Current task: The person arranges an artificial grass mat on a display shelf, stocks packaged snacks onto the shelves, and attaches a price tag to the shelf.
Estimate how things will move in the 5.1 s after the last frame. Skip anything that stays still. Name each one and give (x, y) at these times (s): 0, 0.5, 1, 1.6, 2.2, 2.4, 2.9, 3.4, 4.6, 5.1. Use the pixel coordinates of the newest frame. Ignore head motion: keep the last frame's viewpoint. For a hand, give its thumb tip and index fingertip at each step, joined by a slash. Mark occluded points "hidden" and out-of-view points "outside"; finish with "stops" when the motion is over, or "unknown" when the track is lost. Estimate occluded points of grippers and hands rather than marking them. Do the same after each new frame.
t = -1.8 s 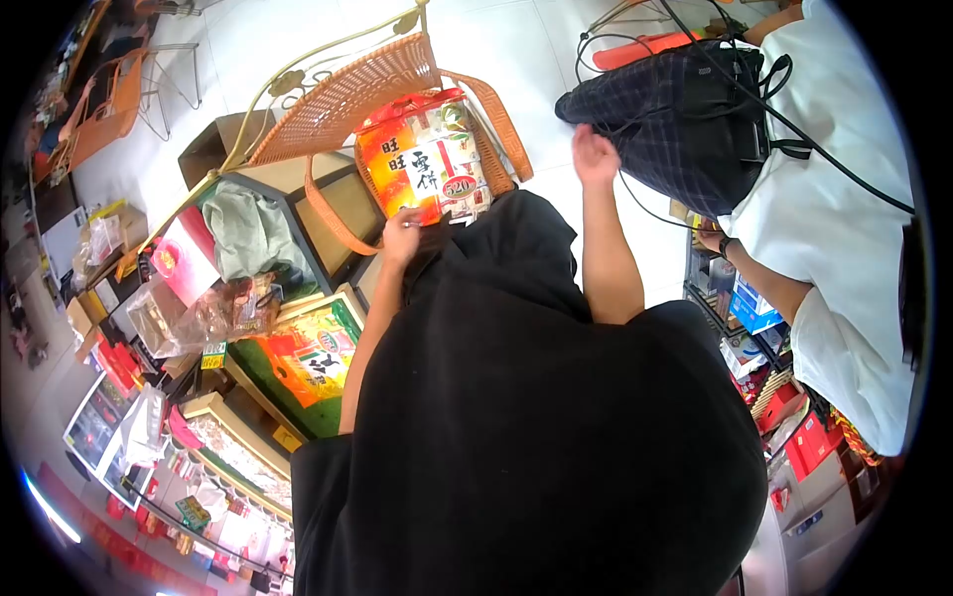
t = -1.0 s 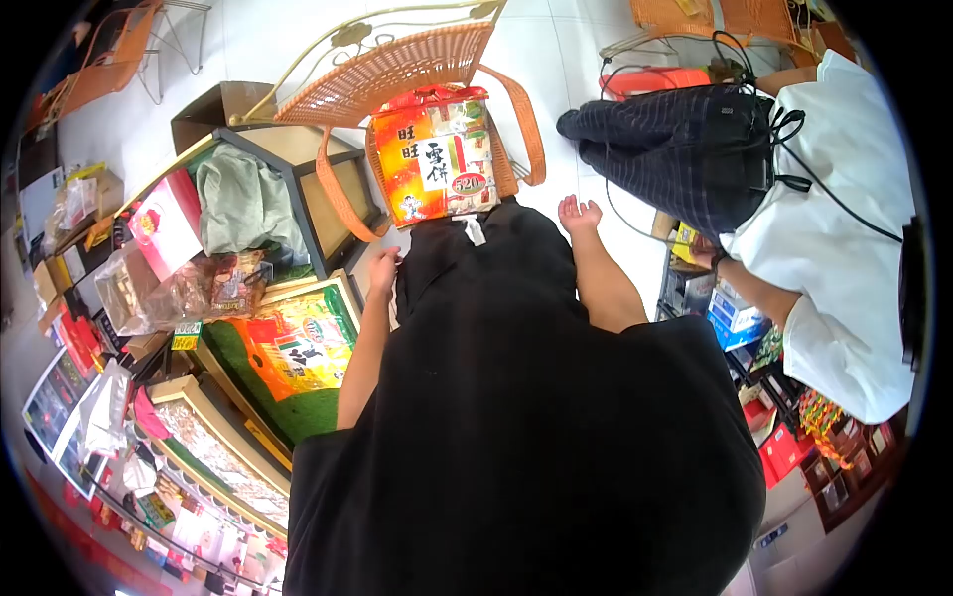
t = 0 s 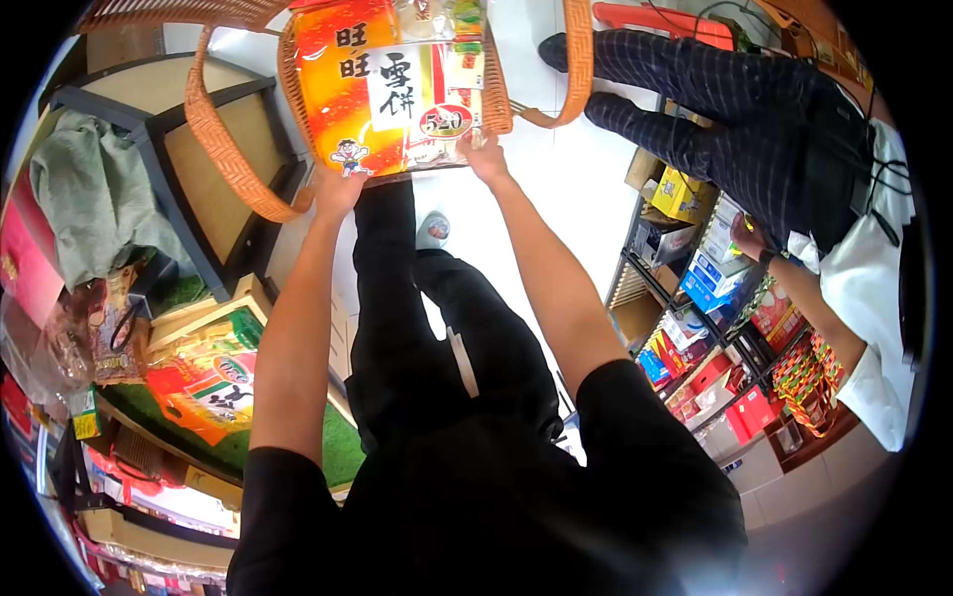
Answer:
orange and white rice cracker bag: (390, 86) (422, 228) (457, 348) (430, 400) (422, 432) (421, 445) (449, 476) (382, 542) (288, 445) (298, 441)
left hand: (360, 172)/(330, 153) (385, 303)/(381, 293) (415, 381)/(412, 378) (394, 438)/(400, 430) (391, 449)/(398, 441) (396, 468)/(404, 463) (417, 503)/(422, 496) (375, 550)/(375, 540) (320, 446)/(311, 443) (353, 433)/(342, 421)
right hand: (459, 141)/(488, 135) (494, 273)/(507, 259) (509, 364)/(526, 341) (478, 392)/(491, 383) (444, 438)/(461, 432) (447, 442)/(456, 432) (491, 470)/(494, 454) (384, 563)/(379, 555) (297, 440)/(286, 424) (340, 431)/(332, 416)

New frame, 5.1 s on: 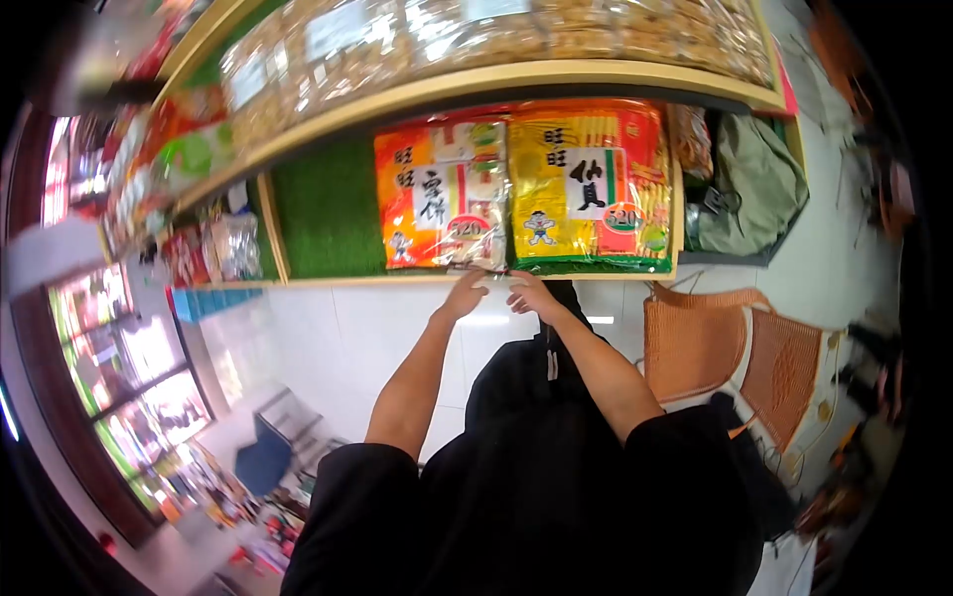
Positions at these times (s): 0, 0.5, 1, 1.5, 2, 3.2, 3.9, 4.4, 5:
green and yellow clip-on price tag: (150, 216) (150, 216) (150, 216) (150, 216) (150, 216) (150, 216) (150, 216) (150, 213) (165, 202)
left hand: (489, 294)/(485, 275) (507, 419)/(512, 417) (497, 465)/(503, 466) (464, 449)/(470, 442) (414, 482)/(420, 484) (230, 373)/(229, 373) (162, 246)/(145, 244) (159, 235)/(137, 224) (163, 232)/(162, 220)
right hand: (512, 289)/(511, 275) (631, 342)/(632, 349) (625, 307)/(626, 315) (643, 338)/(643, 338) (572, 341)/(577, 344) (428, 261)/(428, 268) (424, 268)/(426, 269) (416, 278)/(420, 280) (336, 278)/(343, 278)

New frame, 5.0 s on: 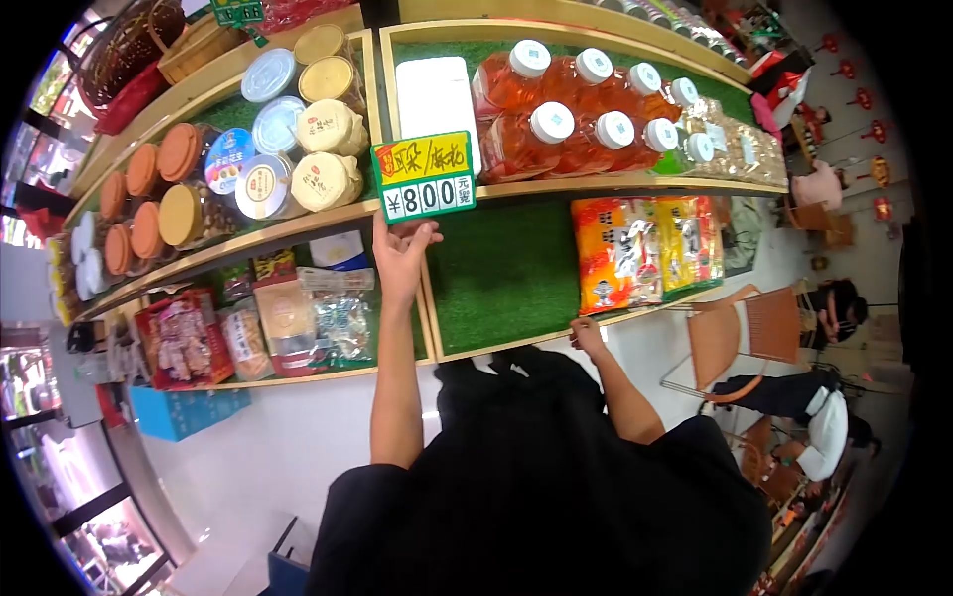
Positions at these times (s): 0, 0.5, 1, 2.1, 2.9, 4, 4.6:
green and yellow clip-on price tag: (426, 176) (423, 171) (415, 169) (426, 191) (426, 218) (439, 219) (444, 206)
left hand: (425, 225)/(407, 204) (425, 215)/(428, 209) (422, 223)/(419, 209) (413, 216)/(410, 205) (415, 230)/(414, 216) (426, 218)/(420, 204) (425, 226)/(432, 192)
right hand: (573, 324)/(572, 324) (570, 372)/(568, 367) (580, 405)/(574, 401) (467, 218)/(453, 197) (446, 224)/(436, 210) (453, 213)/(445, 202) (466, 194)/(450, 185)

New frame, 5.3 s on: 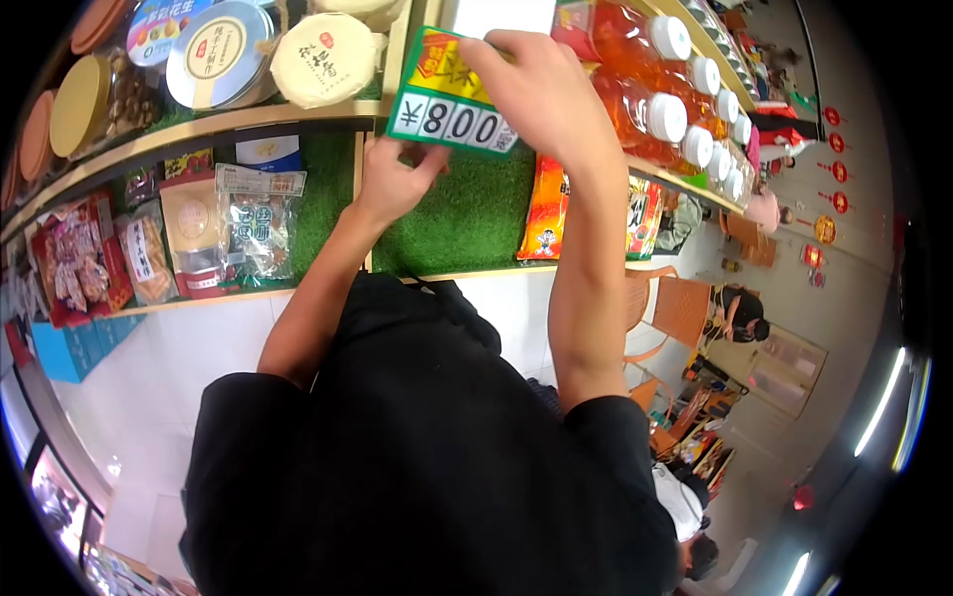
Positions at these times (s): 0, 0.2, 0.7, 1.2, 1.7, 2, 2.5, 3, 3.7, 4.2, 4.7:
green and yellow clip-on price tag: (459, 95) (470, 93) (484, 104) (502, 110) (563, 276) (533, 297) (466, 311) (465, 280) (498, 211) (491, 120) (471, 100)
left hand: (443, 146)/(445, 142) (454, 139)/(450, 134) (438, 130)/(439, 132) (459, 142)/(464, 133) (499, 296)/(503, 258) (494, 316)/(498, 273) (399, 319)/(432, 273) (430, 269)/(438, 247) (381, 234)/(422, 162) (427, 129)/(415, 72) (426, 142)/(400, 87)
right hand: (478, 51)/(498, 70) (486, 40)/(495, 57) (575, 114)/(574, 91) (514, 191)/(522, 178) (518, 318)/(535, 285) (504, 341)/(508, 315) (483, 343)/(453, 318) (502, 293)/(468, 300) (487, 221)/(493, 192) (474, 128)/(468, 115) (458, 125)/(456, 112)

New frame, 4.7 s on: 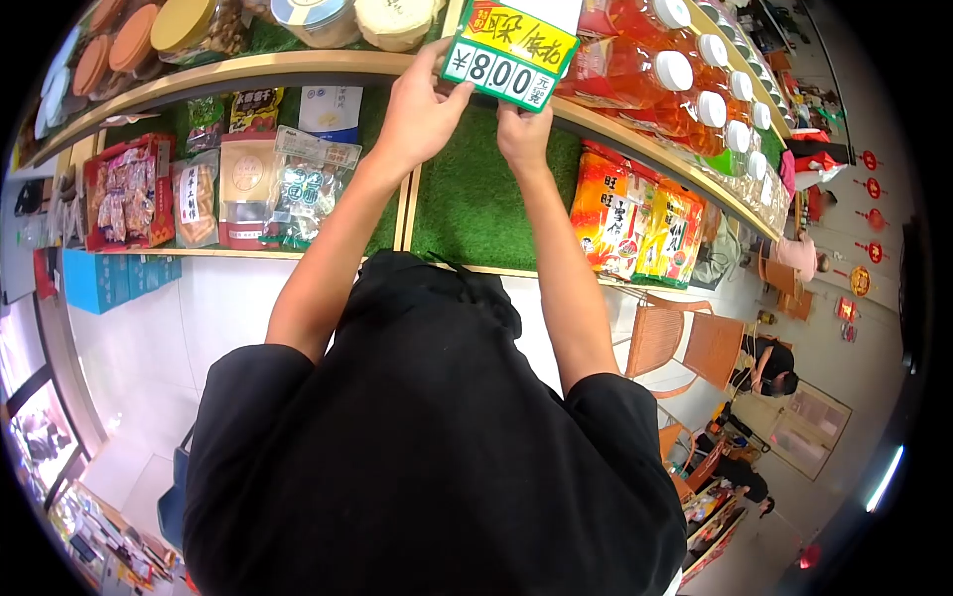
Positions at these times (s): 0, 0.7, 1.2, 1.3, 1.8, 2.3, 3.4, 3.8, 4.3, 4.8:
green and yellow clip-on price tag: (509, 54) (528, 61) (562, 85) (560, 91) (565, 97) (569, 99) hidden hidden hidden hidden
clear pack of brown snacks: (772, 206) (772, 206) (772, 206) (772, 206) (772, 206) (772, 206) (772, 206) (772, 206) (773, 206) (774, 252)
left hand: (471, 85)/(453, 42) (480, 86)/(465, 59) (486, 88)/(475, 67) (482, 89)/(471, 68) (495, 81)/(454, 62) (587, 192)/(574, 174) (560, 247)/(539, 249) (609, 255)/(599, 252) (772, 243)/(773, 243) (773, 247)/(775, 252)
right hand: (501, 89)/(500, 79) (506, 121)/(508, 109) (531, 362)/(529, 357) (519, 382)/(517, 376) (532, 386)/(528, 382) (601, 380)/(596, 375) (651, 371)/(647, 369) (758, 278)/(757, 274) (784, 192)/(786, 185) (793, 299)/(794, 292)

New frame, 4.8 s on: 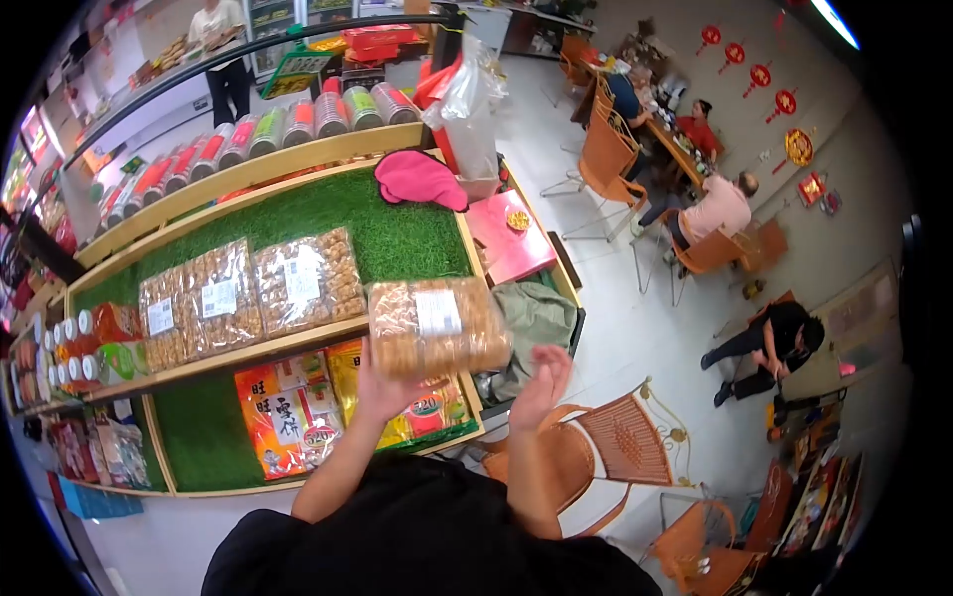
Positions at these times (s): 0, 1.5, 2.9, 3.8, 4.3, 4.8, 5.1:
clear pack of brown snacks: (438, 326) (492, 520) (557, 447) stops
left hand: (369, 341)/(417, 332) (497, 518)/(500, 496) (554, 437)/(551, 430) (415, 482)/(411, 486) (456, 476)/(452, 480) (301, 487)/(296, 489) (273, 509)/(268, 512)
right hand: (530, 372)/(534, 352) (525, 544)/(510, 541) (582, 461)/(575, 463) (481, 594)/(478, 589) outside (434, 575)/(434, 571) (390, 565)/(388, 560)

